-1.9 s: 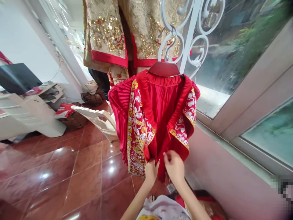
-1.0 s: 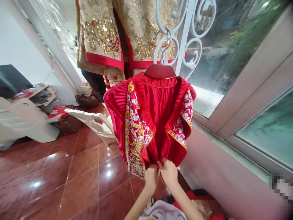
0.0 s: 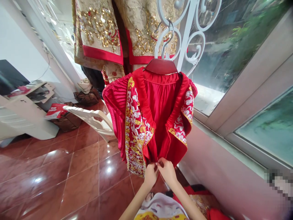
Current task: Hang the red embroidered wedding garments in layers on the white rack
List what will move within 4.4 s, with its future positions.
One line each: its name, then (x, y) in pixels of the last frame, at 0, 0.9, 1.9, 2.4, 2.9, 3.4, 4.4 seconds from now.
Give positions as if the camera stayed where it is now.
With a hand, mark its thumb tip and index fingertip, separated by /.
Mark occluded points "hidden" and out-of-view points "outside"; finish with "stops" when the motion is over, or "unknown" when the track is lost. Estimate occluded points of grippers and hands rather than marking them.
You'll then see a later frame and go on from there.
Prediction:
left hand: (157, 166)/(158, 168) (157, 168)/(159, 169) (161, 157)/(161, 158) (167, 160)/(165, 162) (159, 155)/(159, 156) (158, 150)/(155, 152) (156, 135)/(161, 133)
right hand: (158, 163)/(157, 165) (161, 165)/(157, 164) (165, 155)/(166, 155) (167, 157)/(168, 152) (164, 142)/(166, 141) (163, 132)/(163, 132) (159, 143)/(161, 148)

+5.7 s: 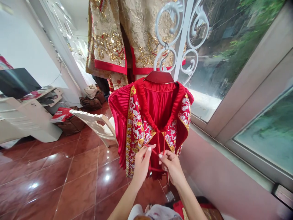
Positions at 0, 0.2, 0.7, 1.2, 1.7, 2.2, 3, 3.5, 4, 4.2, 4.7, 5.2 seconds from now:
red embroidered pleated garment: (151, 127) (151, 128) (150, 128) (150, 127) (150, 127) (151, 127) (150, 128) (149, 127) (150, 126) (150, 127) (152, 131) (153, 135)
left hand: (152, 149)/(157, 147) (161, 149)/(165, 146) (158, 145)/(162, 149) (152, 148)/(150, 156) (152, 152)/(151, 154) (149, 150)/(144, 149) (155, 149)/(158, 146) (157, 149)/(153, 146) (151, 150)/(147, 151) (140, 157)/(138, 154) (132, 134)/(125, 138) unknown
right hand: (159, 155)/(161, 159) (157, 158)/(161, 162) (157, 160)/(161, 164) (156, 162)/(160, 167) (156, 163)/(159, 167) (156, 157)/(161, 162) (156, 161)/(161, 166) (156, 162)/(161, 168) (158, 159)/(163, 165) (162, 153)/(165, 157) (187, 124)/(186, 126) (207, 103)/(208, 105)

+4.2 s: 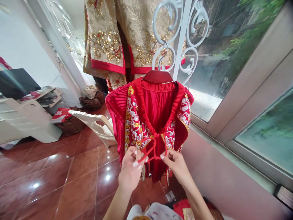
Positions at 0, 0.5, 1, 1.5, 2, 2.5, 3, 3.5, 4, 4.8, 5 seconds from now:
red embroidered pleated garment: (148, 128) (150, 133) (152, 136) (153, 135) (153, 132) (151, 137) (149, 144) (153, 141) (150, 140) (148, 142) (149, 143)
left hand: (138, 160)/(136, 156) (129, 136)/(122, 141) unknown
right hand: (161, 155)/(164, 159) (186, 125)/(185, 127) (207, 103)/(208, 105) (192, 108)/(193, 108) (203, 198)/(180, 161) (169, 107)/(168, 109) (179, 101)/(185, 107) (180, 115)/(177, 118) (166, 96)/(161, 98) (169, 101)/(171, 104) (172, 102)/(174, 104)

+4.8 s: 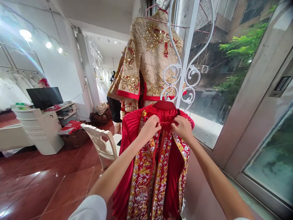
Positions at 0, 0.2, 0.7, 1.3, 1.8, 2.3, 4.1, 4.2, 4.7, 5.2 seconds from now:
red embroidered pleated garment: (153, 160) (154, 161) (153, 160) (154, 159) (155, 158) (155, 158) hidden (160, 155) (160, 153) (164, 156)
left hand: (159, 125)/(160, 126) (158, 124)/(158, 125) (159, 122)/(157, 123) (162, 122)/(160, 122) (159, 118)/(159, 114) (159, 115)/(160, 116) unknown
right hand: (173, 124)/(174, 126) (175, 125)/(177, 127) (174, 124)/(177, 127) (181, 120)/(182, 122) (184, 118)/(181, 117) (180, 114)/(180, 118) unknown

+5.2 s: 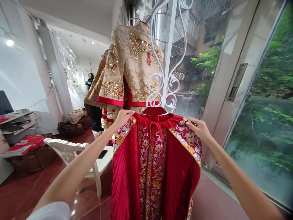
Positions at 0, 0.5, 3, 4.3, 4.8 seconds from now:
red embroidered pleated garment: (154, 163) (154, 166) (151, 167) (156, 169) (155, 166)
left hand: (135, 112)/(136, 115) (146, 113)/(147, 111) (168, 117)/(165, 116) (172, 113)/(170, 115) (170, 111)/(170, 115)
right hand: (187, 123)/(184, 120) (183, 122)/(179, 121) (188, 142)/(186, 147) (190, 136)/(188, 132) (188, 121)/(182, 121)

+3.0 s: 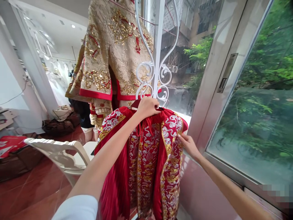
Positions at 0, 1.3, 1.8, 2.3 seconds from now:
red embroidered pleated garment: (143, 161) (148, 163) (146, 160) (136, 155)
left hand: (159, 110)/(156, 109) (163, 105)/(162, 108) (161, 104)/(161, 108) (161, 114)/(165, 114)
right hand: (179, 135)/(177, 139) (181, 128)/(179, 124) (179, 113)/(173, 114) (168, 124)/(169, 128)

